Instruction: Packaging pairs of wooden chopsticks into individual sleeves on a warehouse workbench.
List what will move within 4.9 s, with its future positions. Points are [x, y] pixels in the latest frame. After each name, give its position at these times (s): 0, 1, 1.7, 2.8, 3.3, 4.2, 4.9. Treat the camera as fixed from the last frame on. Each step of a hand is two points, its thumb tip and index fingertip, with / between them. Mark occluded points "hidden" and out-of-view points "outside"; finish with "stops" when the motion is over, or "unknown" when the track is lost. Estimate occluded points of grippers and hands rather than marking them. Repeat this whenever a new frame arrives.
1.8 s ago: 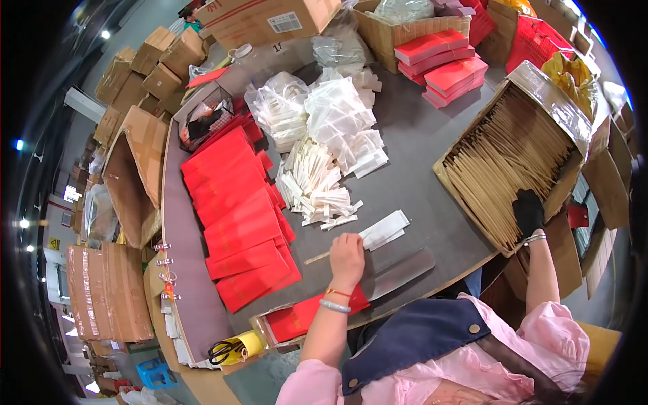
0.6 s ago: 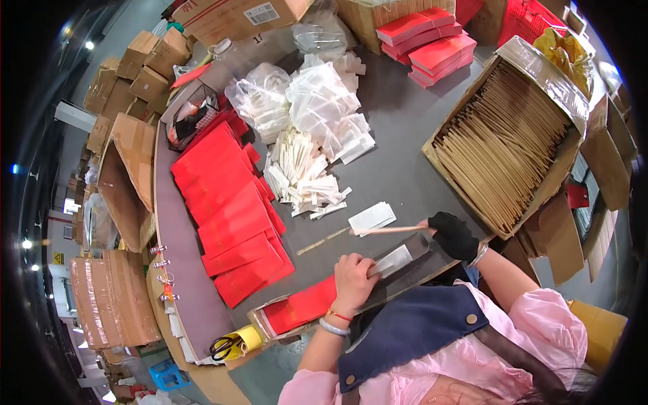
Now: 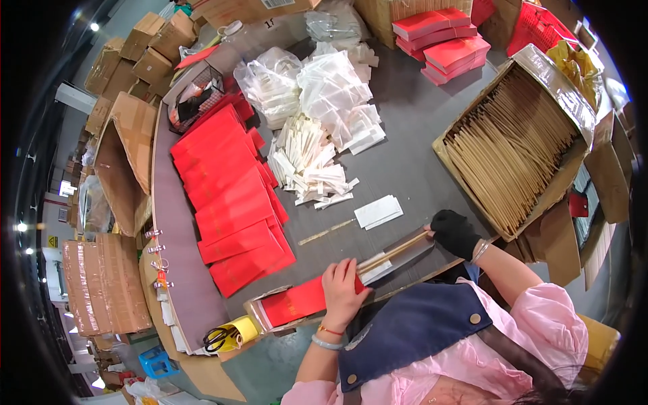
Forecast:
long metal scoop: [404, 259] [403, 250] [403, 249] [402, 257] [402, 257] [402, 257] [403, 239]
red paper sleeve: [302, 301] [315, 291] [251, 265] [251, 265] [251, 265] [251, 265] hidden
red paper sleeve: hidden hidden [301, 300] [291, 300] [291, 300] [305, 297] [286, 277]
white napkin packet: [377, 211] [377, 211] [377, 211] [377, 211] [381, 210] [382, 263] hidden
left hand: [369, 288]/[357, 259] [383, 275]/[384, 261] [363, 272]/[331, 256] [339, 227]/[336, 226] [368, 223]/[362, 215] [373, 288]/[361, 260] [341, 269]/[346, 262]
right hand: [427, 237]/[426, 232] [410, 266]/[399, 238] [414, 261]/[411, 232] [516, 186]/[523, 174] [513, 186]/[515, 177] [424, 248]/[418, 243] [413, 259]/[412, 229]

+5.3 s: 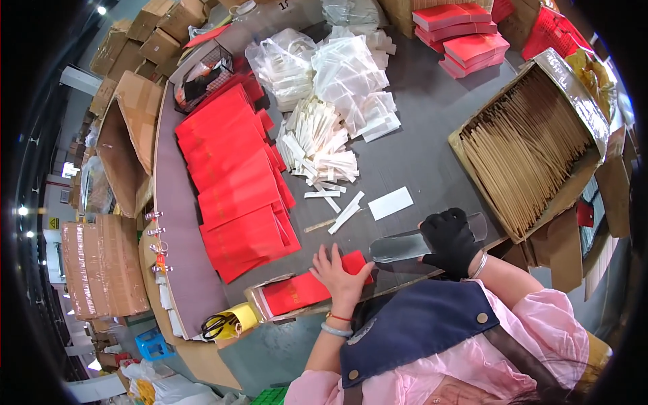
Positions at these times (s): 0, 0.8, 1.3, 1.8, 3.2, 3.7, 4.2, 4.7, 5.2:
red paper sleeve: [304, 290] [301, 289] [301, 289] [301, 289] [301, 289] [308, 288] [311, 285] [312, 282] [245, 237]
pair of wooden chopsticks: hidden hidden hidden hidden [410, 229] [408, 240] [402, 248] hidden hidden
white napkin packet: [391, 202] [391, 202] [391, 202] [393, 207] [396, 253] [392, 258] hidden hidden hidden
thin white toothpick packet: [349, 208] [349, 208] [355, 212] [391, 220] hidden hidden hidden hidden hidden
left hand: [370, 265]/[335, 246] [335, 224]/[334, 225] [336, 216]/[333, 213] [385, 225]/[378, 216] [389, 265]/[386, 253] [374, 271]/[370, 259] [383, 276]/[373, 247] [378, 270]/[384, 259] [372, 265]/[335, 246]
right hand: [421, 260]/[425, 226] [499, 182]/[507, 165] [533, 180]/[535, 172] [524, 183]/[525, 171] [450, 232]/[444, 220] [444, 239]/[437, 228] [427, 238]/[428, 235] [411, 263]/[407, 236] [424, 257]/[424, 225]

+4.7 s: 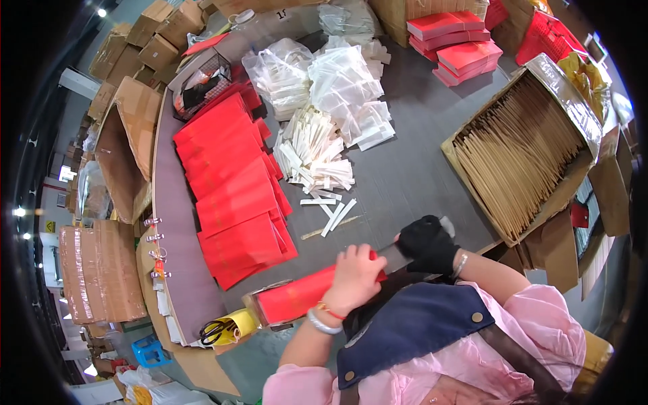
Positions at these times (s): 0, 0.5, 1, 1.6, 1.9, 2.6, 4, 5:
long metal scoop: [399, 252] [406, 247] [417, 243] [415, 248] stops
red paper sleeve: [309, 290] [242, 245] stops
red paper sleeve: hidden [301, 297] [300, 294] [335, 285] [335, 285] [335, 285] [335, 285] [308, 293]
pair of wooden chopsticks: hidden hidden hidden hidden hidden hidden [429, 217] [409, 246]
white napkin packet: hidden hidden hidden hidden hidden [394, 213] [404, 257] [394, 262]
small stack of white napkin packets: hidden hidden hidden [370, 131] [370, 163] [396, 214] stops
thin white toothpick packet: [343, 214] [343, 214] [343, 214] [332, 209] [325, 215] [377, 185] hidden hidden
left hand: [373, 277]/[378, 266] [367, 272]/[331, 254] [363, 269]/[332, 249] [330, 223]/[328, 223] [325, 226]/[323, 226] [368, 195]/[364, 191] [383, 267]/[381, 262] [379, 283]/[374, 254]
right hand: [406, 269]/[402, 243] [418, 263]/[418, 232] [381, 284]/[374, 254] [369, 150]/[364, 126] [384, 183]/[381, 162] [459, 208]/[460, 184] [467, 221]/[463, 213] [449, 227]/[449, 225]

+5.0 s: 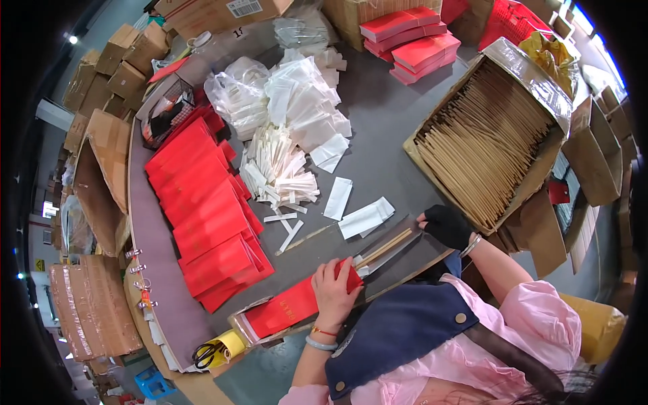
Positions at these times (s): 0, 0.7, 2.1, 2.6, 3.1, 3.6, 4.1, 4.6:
long metal scoop: [393, 247] [393, 247] [393, 247] [393, 247] [385, 237] [384, 258] [377, 262] [377, 262]
red paper sleeve: [291, 306] [288, 307] [290, 306] [293, 303] [217, 271] [218, 263] stops
red paper sleeve: hidden hidden hidden hidden [298, 301] [279, 310] [285, 306] [285, 306]
left hand: [360, 288]/[350, 260] [357, 290]/[352, 266] [358, 288]/[353, 263] [364, 280]/[358, 255] [267, 265]/[262, 251] [345, 280]/[307, 267] [290, 242]/[284, 241] [336, 208]/[325, 206]
right hand: [422, 225]/[422, 222] [417, 226]/[413, 221] [415, 236]/[408, 235] [362, 277]/[354, 259] [399, 253]/[398, 222] [394, 271]/[387, 242] [435, 192]/[440, 175] [492, 174]/[494, 165]

